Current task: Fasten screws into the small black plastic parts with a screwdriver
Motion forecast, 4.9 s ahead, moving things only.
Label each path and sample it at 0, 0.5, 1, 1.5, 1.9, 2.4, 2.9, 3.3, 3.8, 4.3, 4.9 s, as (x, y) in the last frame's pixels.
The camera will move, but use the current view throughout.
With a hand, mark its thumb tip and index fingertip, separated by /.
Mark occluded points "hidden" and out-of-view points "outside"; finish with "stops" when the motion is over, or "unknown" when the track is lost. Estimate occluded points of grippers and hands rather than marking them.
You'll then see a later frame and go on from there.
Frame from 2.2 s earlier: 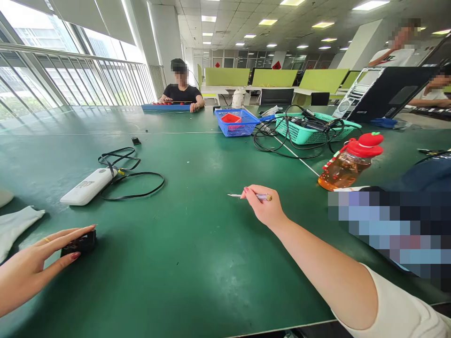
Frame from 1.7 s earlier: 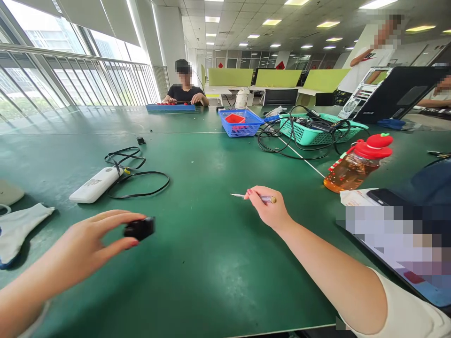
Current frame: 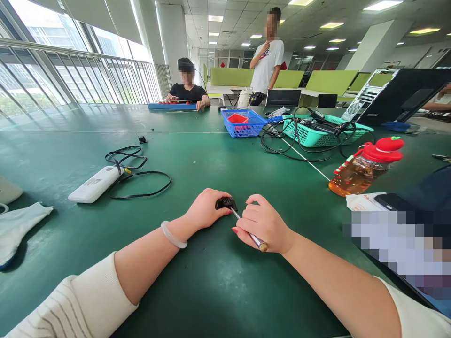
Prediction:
slim silver screwdriver: (247, 228) (254, 219) (257, 208) (250, 216) (261, 197) (257, 205) (258, 209) (254, 217) (248, 216) (252, 210) (257, 196)
left hand: (230, 210)/(232, 198) (230, 210)/(231, 198) (230, 210)/(232, 198) (230, 210)/(232, 197) (229, 210)/(232, 194) (229, 213)/(232, 198) (229, 214)/(231, 197) (229, 213)/(232, 196) (230, 212)/(233, 196) (229, 213)/(233, 197) (227, 199)/(231, 188)
right hand: (236, 224)/(243, 232) (243, 216)/(247, 226) (252, 196)/(253, 213) (243, 214)/(245, 222) (254, 187)/(258, 204) (247, 194)/(252, 212) (246, 197)/(253, 216) (241, 207)/(252, 223) (237, 211)/(244, 224) (241, 201)/(246, 216) (251, 189)/(252, 201)

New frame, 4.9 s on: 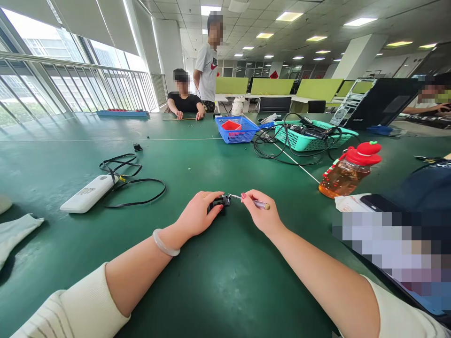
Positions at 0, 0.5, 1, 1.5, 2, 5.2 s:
slim silver screwdriver: (249, 201) (247, 202) (259, 203) (259, 205) (261, 204) (255, 208)
small black plastic housing: (216, 204) (219, 209) (224, 212) (229, 216) (176, 236) hidden
tiny black insert with metal contacts: (226, 200) (227, 200) (231, 209) (234, 212) hidden hidden
left hand: (221, 205)/(225, 194) (207, 201)/(212, 202) (220, 207)/(229, 200) (239, 220)/(236, 209) (174, 239)/(183, 237) (96, 239)/(95, 237)
right hand: (243, 194)/(244, 205) (241, 195)/(243, 208) (256, 190)/(255, 209) (256, 190)/(254, 209) (258, 189)/(257, 210) (248, 194)/(250, 214)

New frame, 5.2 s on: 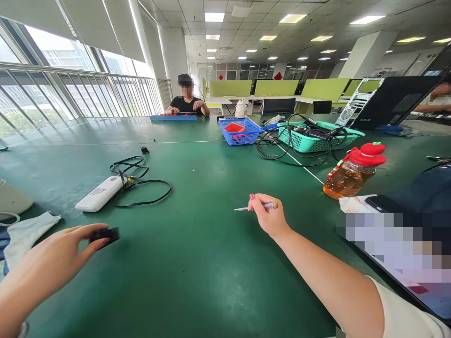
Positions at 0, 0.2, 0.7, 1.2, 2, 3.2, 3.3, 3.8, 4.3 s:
slim silver screwdriver: (256, 207) (253, 209) (248, 202) (243, 229) (242, 226) (259, 200) (254, 202) (248, 207) (250, 211)
small black plastic housing: (104, 236) (180, 221) (223, 207) stops
left hand: (108, 236)/(107, 234) (182, 224)/(182, 213) (228, 214)/(229, 200) (226, 214)/(229, 205) (226, 213)/(228, 203) (226, 215)/(229, 201) stops
right hand: (250, 194)/(252, 214) (247, 198)/(249, 215) (245, 202)/(242, 207) (230, 229)/(239, 234) (230, 223)/(238, 230) (252, 188)/(255, 204) (245, 193)/(250, 206) (241, 199)/(244, 212) (242, 201)/(247, 219)

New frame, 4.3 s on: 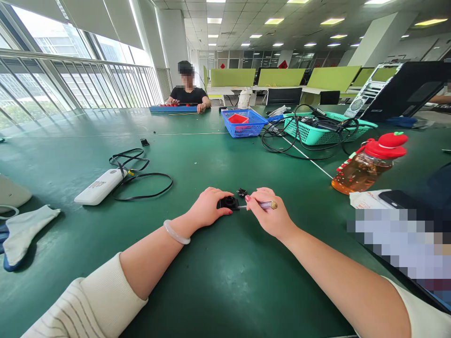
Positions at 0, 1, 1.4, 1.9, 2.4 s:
slim silver screwdriver: (256, 206) (254, 203) (271, 189) (263, 191) (267, 195)
tiny black insert with metal contacts: (242, 192) (242, 192) (242, 192) (242, 193) (241, 209)
left hand: (231, 212)/(233, 196) (232, 209)/(235, 194) (221, 192)/(228, 182) (234, 207)/(236, 197) (240, 219)/(244, 196)
right hand: (248, 195)/(253, 213) (243, 196)/(246, 209) (268, 179)/(264, 192) (257, 180)/(257, 195) (268, 178)/(263, 198)

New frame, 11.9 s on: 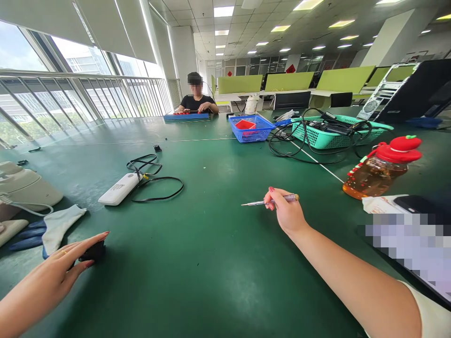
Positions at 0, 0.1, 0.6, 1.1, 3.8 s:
slim silver screwdriver: (270, 201) (270, 201) (271, 201) (266, 204) (254, 229)
small black plastic housing: (93, 251) (93, 250) (92, 247) (130, 235) (237, 214)
left hand: (89, 254)/(104, 232) (91, 253)/(107, 232) (94, 247)/(107, 233) (141, 239)/(145, 224) (239, 222)/(245, 204)
right hand: (268, 188)/(266, 205) (268, 188)/(266, 205) (269, 187)/(267, 205) (259, 195)/(260, 211) unknown

